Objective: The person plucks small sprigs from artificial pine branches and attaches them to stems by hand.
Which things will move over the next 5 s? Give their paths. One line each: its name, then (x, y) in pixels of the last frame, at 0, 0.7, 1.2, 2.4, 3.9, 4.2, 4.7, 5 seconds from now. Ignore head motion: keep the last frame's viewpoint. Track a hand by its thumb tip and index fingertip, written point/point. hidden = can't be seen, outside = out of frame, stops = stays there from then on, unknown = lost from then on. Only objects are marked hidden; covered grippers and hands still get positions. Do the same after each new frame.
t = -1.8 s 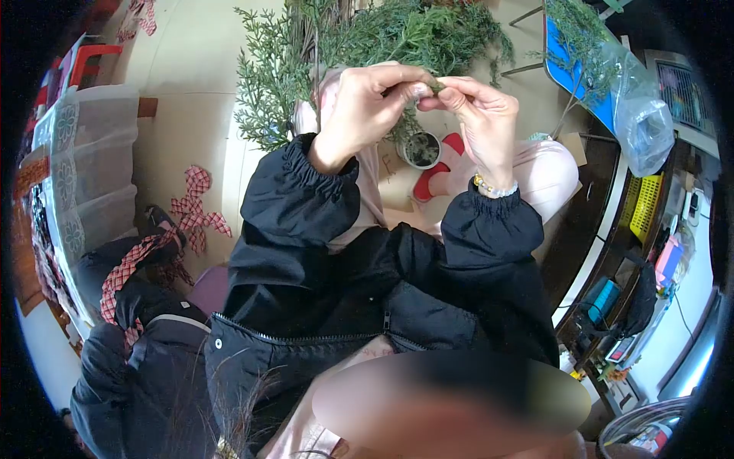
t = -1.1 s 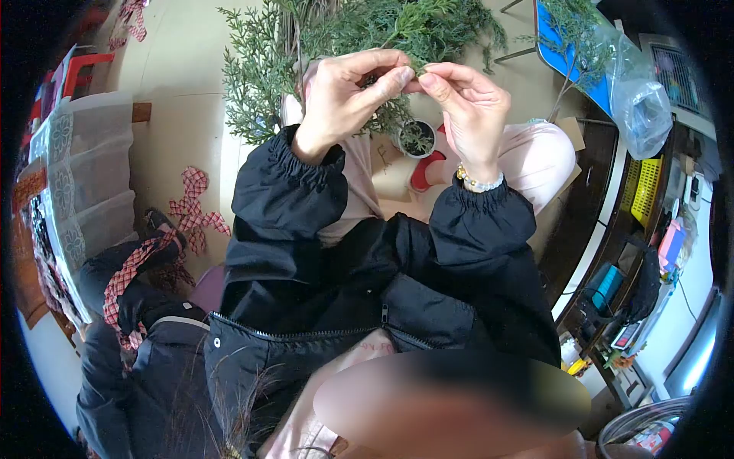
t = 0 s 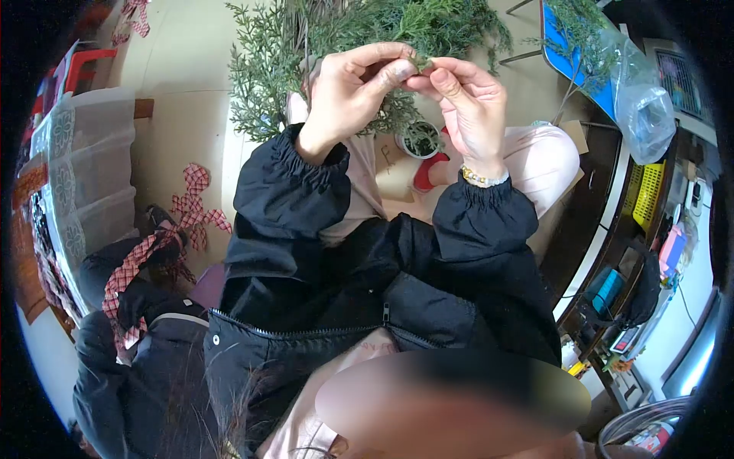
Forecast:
forked artificial pine branch: (321, 57) (325, 55) (326, 59) (325, 68) (340, 78) (357, 59) (361, 58) (353, 57)
left hand: (407, 66)/(410, 54) (407, 70)/(410, 57) (403, 69)/(407, 56) (363, 35)/(363, 1) (374, 63)/(381, 32) outside outside outside
right hand: (443, 74)/(433, 59) (435, 72)/(426, 63) (434, 73)/(423, 61) (416, 45)/(400, 19) (444, 24)/(433, 12) (444, 3)/outside outside outside

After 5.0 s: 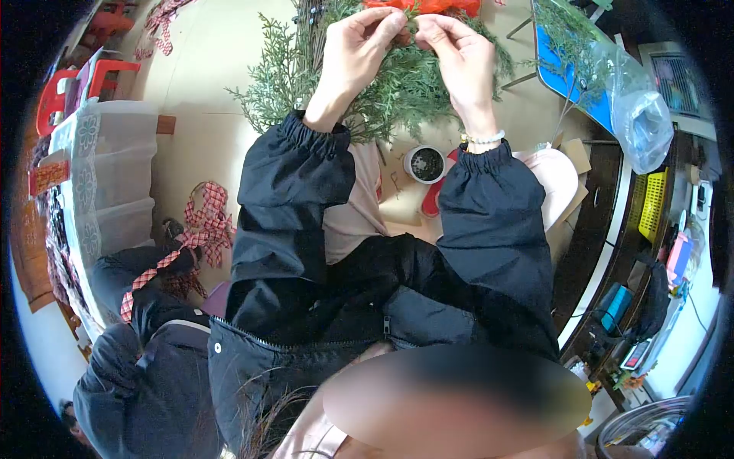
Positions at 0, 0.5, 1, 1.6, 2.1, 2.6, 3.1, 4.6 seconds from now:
forked artificial pine branch: (356, 86) (343, 80) (345, 79) (341, 100) (336, 98) (338, 98) stops
small artificial pine berry: hidden hidden hidden hidden (440, 68) (425, 64) stops
left hand: (404, 13)/(409, 13) (392, 22)/(394, 15) (394, 22)/(396, 19) (404, 55)/(409, 51) (405, 56)/(407, 49) (412, 62)/(413, 55) stops
right hand: (426, 25)/(420, 21) (424, 158)/(428, 158) (420, 156)/(423, 154) (430, 158)/(430, 149) (439, 75)/(440, 62) (426, 73)/(430, 61) stops

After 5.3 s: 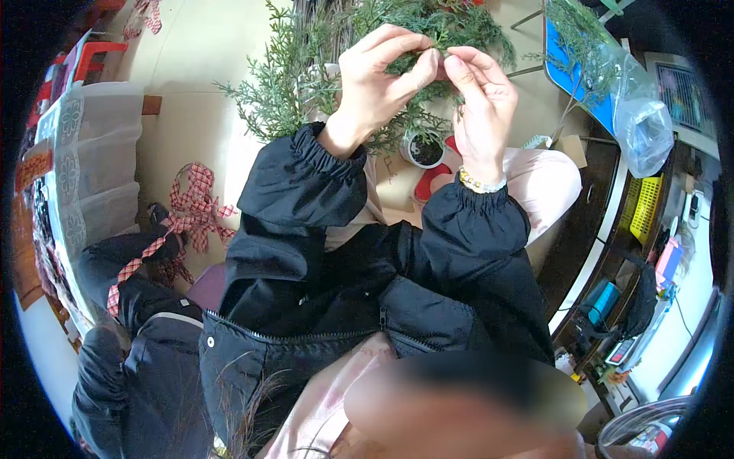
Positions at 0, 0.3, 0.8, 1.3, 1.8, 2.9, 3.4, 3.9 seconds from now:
small artificial pine berry: (444, 55) (444, 59) (455, 66) (455, 69) (456, 69) hidden hidden hidden
left hand: (430, 56)/(425, 40) (433, 60)/(431, 48) (443, 69)/(443, 60) (440, 70)/(444, 64) (442, 71)/(447, 64) (448, 67)/(450, 57) (450, 77)/(455, 67) (431, 37)/(429, 19)
right hand: (454, 61)/(454, 50) (457, 65)/(452, 54) (469, 75)/(464, 64) (474, 78)/(465, 67) (474, 77)/(465, 67) (474, 70)/(469, 61) (472, 78)/(470, 69) (529, 74)/(514, 60)

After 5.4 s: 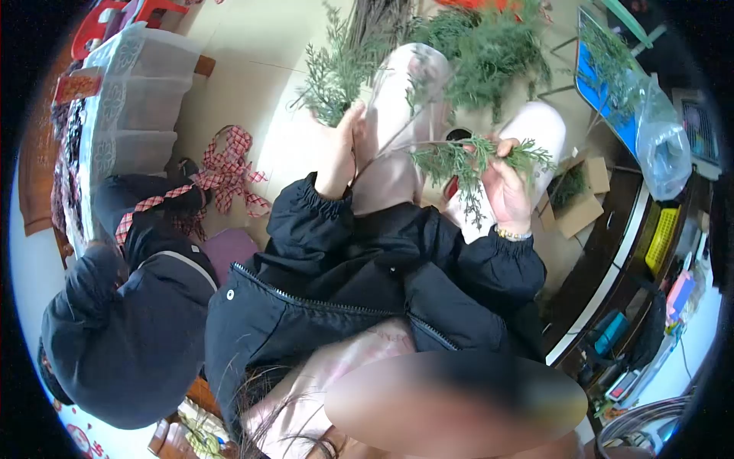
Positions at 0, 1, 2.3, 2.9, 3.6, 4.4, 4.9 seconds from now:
forked artificial pine branch: (396, 115) (178, 47) (431, 59) (390, 64) (404, 67) (413, 74) (402, 76)
left hand: (357, 108)/(346, 105) (230, 82)/(155, 73) (418, 63)/(360, 19) (371, 70)/(300, 52) (460, 109)/(441, 56) (445, 129)/(452, 110) (437, 108)/(434, 94)
right hand: (494, 160)/(504, 153) (348, 5)/outside (458, 99)/(444, 84) (445, 111)/(433, 100) (462, 117)/(447, 102) (497, 100)/(480, 75) (475, 103)/(467, 104)

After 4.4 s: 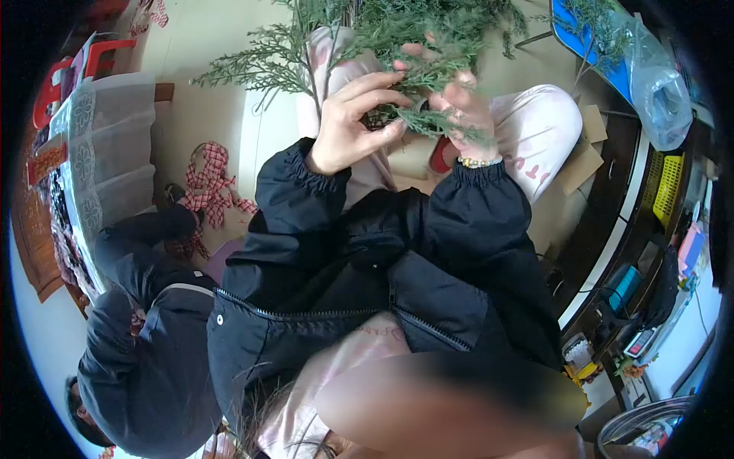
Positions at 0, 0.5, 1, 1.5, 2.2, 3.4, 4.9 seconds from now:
forked artificial pine branch: (344, 69) (340, 69) (340, 70) (330, 66) (320, 70) (340, 80) (318, 46)
left hand: (397, 122)/(401, 99) (385, 99)/(379, 82) (390, 95)/(385, 71) (358, 82)/(354, 50) (325, 99)/(341, 69) (393, 126)/(396, 107) (310, 98)/(319, 84)
right hand: (451, 78)/(428, 47) (434, 77)/(425, 79) (470, 70)/(481, 62) (438, 76)/(446, 67) (409, 132)/(412, 106) (423, 114)/(421, 109) (409, 95)/(410, 96)

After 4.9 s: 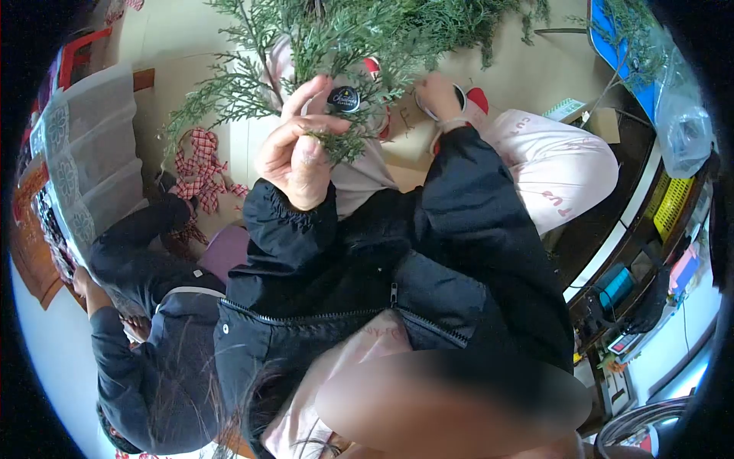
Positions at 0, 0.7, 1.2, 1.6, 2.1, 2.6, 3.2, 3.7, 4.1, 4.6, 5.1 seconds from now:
forked artificial pine branch: (315, 69) (294, 66) (311, 105) (302, 110) (300, 108) (304, 104) (304, 106) (306, 107) stops
small artificial pine berry: hidden hidden (436, 161) (398, 146) (395, 143) (392, 143) (390, 140) (390, 141) (392, 140) (392, 143) (402, 147)
left hand: (309, 148)/(319, 122) (343, 136)/(352, 126) (369, 142)/(371, 135) (380, 148)/(378, 140) (381, 151)/(382, 144) (381, 153)/(379, 151) (381, 147)/(376, 153) (376, 149)/(373, 154) (384, 149)/(376, 151) (383, 150)/(377, 150) (390, 150)/(386, 149)
right hand: (416, 84)/(418, 83) (387, 72)/(387, 73) (450, 161)/(443, 142) (412, 149)/(400, 130) (414, 143)/(402, 125) (408, 143)/(397, 129) (408, 143)/(397, 129) (409, 141)/(399, 127) (411, 145)/(400, 128) (412, 147)/(400, 132) (420, 148)/(409, 133)

